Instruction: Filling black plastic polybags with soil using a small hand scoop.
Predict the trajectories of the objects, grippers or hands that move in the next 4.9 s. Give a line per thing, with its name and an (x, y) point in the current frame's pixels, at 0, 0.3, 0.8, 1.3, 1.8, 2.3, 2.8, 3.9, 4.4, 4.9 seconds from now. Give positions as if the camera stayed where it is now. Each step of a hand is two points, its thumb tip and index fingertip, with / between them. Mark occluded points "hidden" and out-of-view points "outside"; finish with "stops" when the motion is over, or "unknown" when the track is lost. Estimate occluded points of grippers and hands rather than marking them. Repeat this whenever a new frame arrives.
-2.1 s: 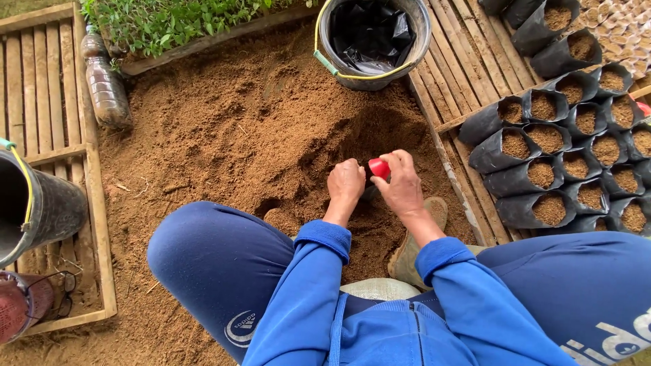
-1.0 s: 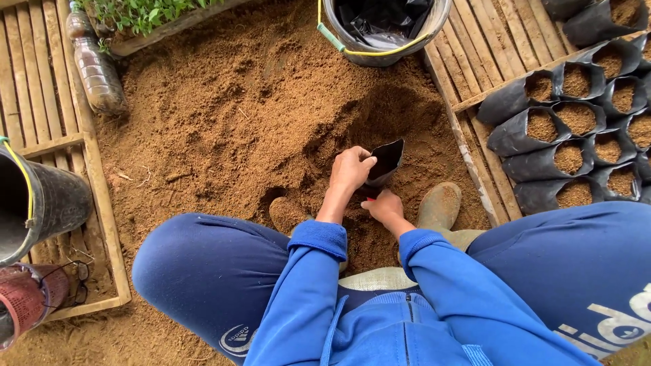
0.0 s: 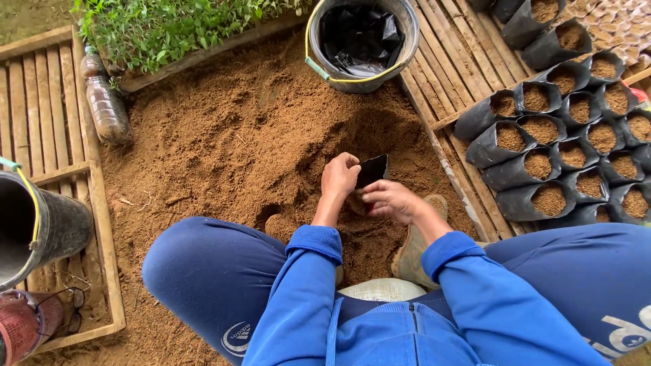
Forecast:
small red plastic scoop: (358, 201) (379, 163) (373, 167) (404, 159) (403, 177) (425, 156) (400, 138) (397, 146) (386, 150) (371, 171)
black plastic polybag: (371, 171) (369, 184) (364, 184) (370, 176) (371, 176) (372, 174) (370, 173) (369, 176) (368, 175) (362, 180)
left hand: (358, 168)/(356, 164) (358, 178)/(363, 172) (353, 182)/(356, 165) (360, 185)/(358, 168) (368, 186)/(358, 169) (367, 180)/(359, 170) (362, 175)/(357, 169) (367, 191)/(356, 171) (375, 198)/(370, 189) (356, 195)/(354, 199)
right hand: (363, 199)/(364, 190) (383, 162)/(386, 153) (370, 177)/(373, 158) (394, 162)/(411, 151) (397, 170)/(412, 173) (413, 154)/(433, 154) (393, 143)/(407, 136) (396, 149)/(407, 142) (386, 152)/(399, 141) (368, 183)/(372, 158)

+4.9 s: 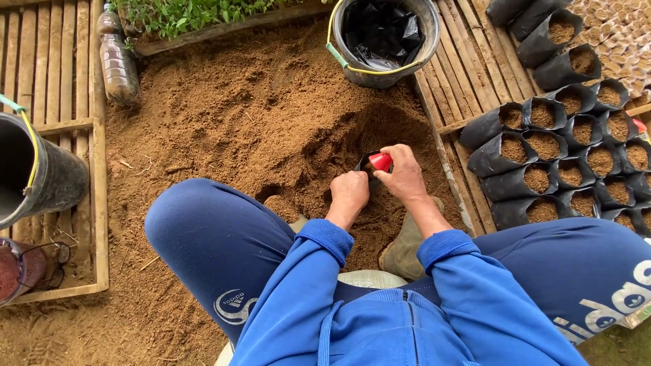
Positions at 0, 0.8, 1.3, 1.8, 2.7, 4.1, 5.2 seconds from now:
small red plastic scoop: (379, 162) (428, 167) (428, 143) (399, 135) (402, 140) (403, 166) (404, 136)
left hand: (361, 185)/(358, 188) (377, 176)/(367, 171) (374, 174)/(365, 171) (373, 173)/(364, 172) (363, 175)/(367, 163) (366, 169)/(370, 161) (370, 164)/(372, 158)
right hand: (375, 173)/(382, 149) (420, 163)/(439, 165) (417, 149)/(436, 144) (390, 141)/(407, 133) (404, 139)/(410, 135) (396, 162)/(411, 164) (396, 141)/(411, 134)

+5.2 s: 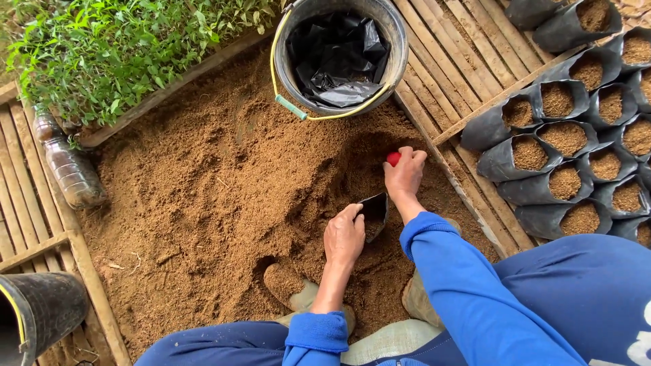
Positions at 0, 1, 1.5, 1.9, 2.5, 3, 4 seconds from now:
small red plastic scoop: (394, 159) (375, 175) (375, 201) (386, 196) (374, 202) (371, 205) (378, 194)
left hand: (361, 218)/(362, 206) (369, 234)/(362, 214) (369, 237)/(353, 212) (372, 238)/(353, 212) (384, 215)/(359, 193) (362, 202)/(366, 195) (368, 192)/(370, 184)
right hand: (386, 166)/(401, 154) (376, 174)/(382, 163) (370, 220)/(372, 190) (378, 210)/(384, 182) (377, 204)/(377, 188) (392, 155)/(395, 147) (368, 104)/(365, 93)

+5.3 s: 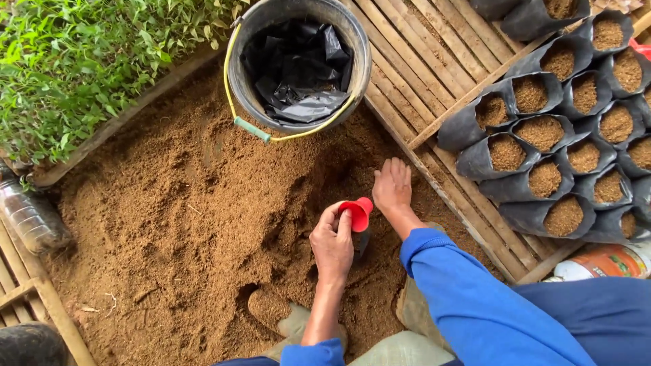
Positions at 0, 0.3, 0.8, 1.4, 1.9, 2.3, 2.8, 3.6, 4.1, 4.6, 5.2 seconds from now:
small red plastic scoop: (356, 213) (354, 216) (355, 217) (354, 217) (353, 219) (333, 213) (331, 215) (319, 219) (312, 229) (331, 238) (378, 189)
black plastic polybag: (359, 240) (359, 240) (359, 240) (359, 240) (359, 240) (359, 240) (359, 240) (359, 240) (359, 240) (359, 240) (348, 253)
left hand: (346, 212)/(345, 203) (343, 214)/(343, 204) (345, 215)/(346, 207) (344, 216)/(345, 208) (340, 216)/(342, 207) (322, 216)/(322, 210) (321, 216)/(321, 211) (312, 221)/(311, 216) (304, 232)/(305, 224) (322, 242)/(323, 232) (332, 246)/(322, 234)
right hand: (376, 171)/(387, 162) (374, 174)/(382, 158) (390, 188)/(399, 179) (381, 171)/(389, 154) (330, 195)/(329, 179) (407, 197)/(417, 185) (345, 181)/(341, 163) (375, 218)/(383, 214) (356, 186)/(357, 186) (336, 218)/(335, 207) (376, 188)/(382, 175)

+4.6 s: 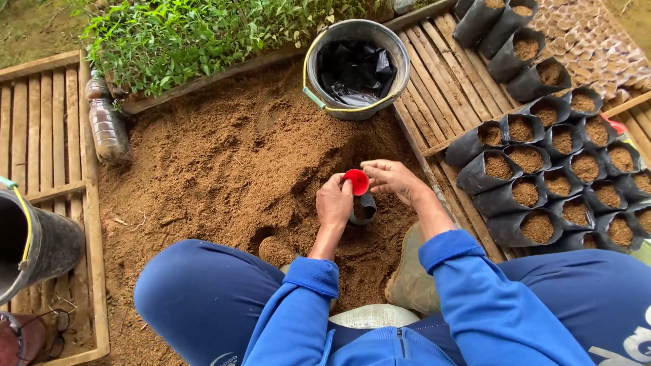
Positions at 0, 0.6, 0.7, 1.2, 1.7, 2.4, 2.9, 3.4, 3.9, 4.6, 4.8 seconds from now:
small red plastic scoop: (355, 182) (395, 167) (405, 174) (390, 171) (358, 172) (383, 173) (392, 176) (383, 179) (389, 176) (374, 186) (371, 187)
black plastic polybag: (362, 207) (362, 205) (362, 202) (361, 203) (362, 204) (362, 203) (366, 199) (364, 202) (364, 194) (364, 205) (360, 206)
left hand: (348, 182)/(349, 178) (356, 184)/(348, 179) (356, 192)/(348, 184) (340, 191)/(338, 190) (345, 188)/(344, 188) (346, 205)/(347, 199) (360, 216)/(376, 199) (350, 205)/(356, 189) (365, 206)/(369, 193) (353, 200)/(353, 178) (350, 197)/(344, 175)
right hand: (364, 165)/(361, 165) (395, 162)/(400, 160) (402, 167)/(415, 169) (381, 169)/(396, 167) (354, 166)/(363, 169) (389, 167)/(389, 165) (399, 170)/(398, 170) (389, 173)/(388, 172) (396, 170)/(396, 171) (365, 191)/(375, 177) (364, 193)/(373, 178)

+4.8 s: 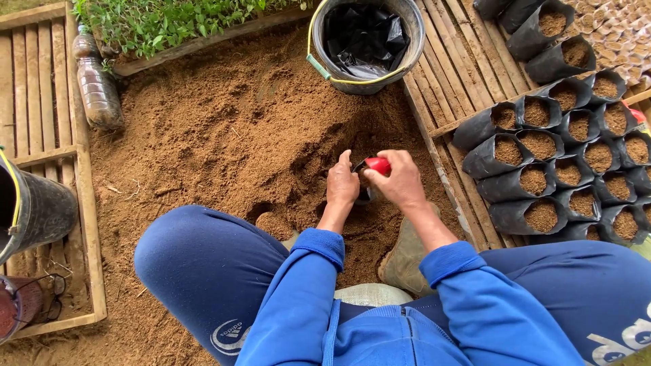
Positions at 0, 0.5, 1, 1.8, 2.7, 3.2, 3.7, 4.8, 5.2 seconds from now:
small red plastic scoop: (376, 166) (402, 170) (392, 142) (384, 143) (372, 175) (376, 186) (389, 164) (383, 169) (371, 163)
left hand: (354, 176)/(348, 152) (356, 170)/(348, 160) (358, 166)/(350, 160) (362, 182)/(354, 175) (353, 187)/(353, 192) (354, 188)/(354, 194) (353, 186)/(352, 191) (359, 184)/(354, 170) (355, 184)/(353, 169)
right hand: (368, 172)/(379, 156) (401, 160)/(413, 164) (384, 137)/(400, 138) (388, 138)/(390, 137) (366, 183)/(375, 167) (371, 193)/(380, 184) (387, 159)/(392, 158) (378, 170)/(387, 168) (368, 159)/(376, 157)

